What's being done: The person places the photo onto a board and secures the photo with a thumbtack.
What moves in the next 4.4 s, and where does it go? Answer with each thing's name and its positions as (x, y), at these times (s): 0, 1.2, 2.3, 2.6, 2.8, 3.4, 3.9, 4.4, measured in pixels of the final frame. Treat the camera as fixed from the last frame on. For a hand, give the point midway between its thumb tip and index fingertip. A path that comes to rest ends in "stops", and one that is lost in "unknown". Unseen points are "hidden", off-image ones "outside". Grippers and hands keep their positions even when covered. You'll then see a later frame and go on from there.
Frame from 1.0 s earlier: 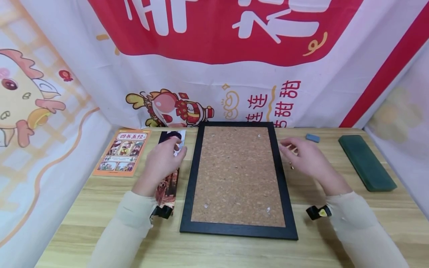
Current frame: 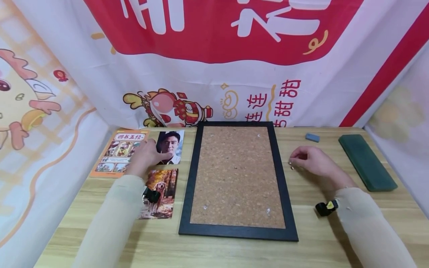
portrait photo of a man: (169, 147) (168, 146) (171, 143) (181, 142) (194, 143) (216, 143) (229, 144) (234, 145)
small metal thumbtack: (290, 163) (288, 162) (287, 154) (283, 149) (277, 146) (265, 142) (255, 139) (249, 135)
left hand: (159, 149) (156, 146) (158, 139) (168, 139) (180, 139) (204, 141) (216, 142) (221, 142)
right hand: (287, 160) (285, 162) (284, 153) (281, 149) (275, 146) (262, 141) (252, 139) (246, 136)

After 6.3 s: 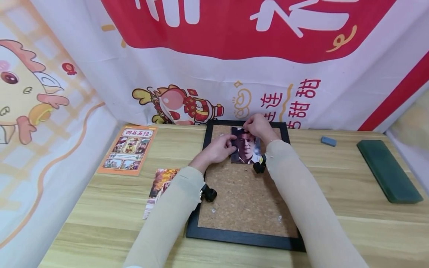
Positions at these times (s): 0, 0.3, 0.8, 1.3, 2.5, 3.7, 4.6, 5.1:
golden retriever photo: (160, 189) (160, 189) (160, 189) (160, 189) (160, 189) (172, 198) (168, 195) (169, 192)
left hand: (233, 142) (233, 142) (233, 142) (232, 142) (195, 157) (163, 179) (160, 178) (156, 172)
right hand: (242, 128) (244, 128) (246, 130) (249, 133) (288, 152) (302, 171) stops

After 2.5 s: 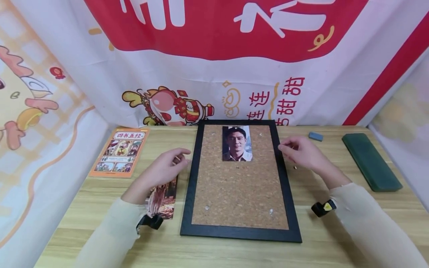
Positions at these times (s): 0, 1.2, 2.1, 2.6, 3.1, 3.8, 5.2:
golden retriever photo: (161, 196) (160, 194) (157, 190) (157, 187) (168, 185) (196, 187) (237, 190)
small metal thumbtack: (295, 167) (294, 168) (294, 168) (294, 168) (290, 167) (281, 163) (243, 165)
left hand: (187, 156) (155, 179) (153, 178) (149, 173) (158, 168) (182, 171) (222, 177)
right hand: (276, 148) (291, 166) (291, 167) (290, 166) (287, 166) (278, 164) (242, 165)

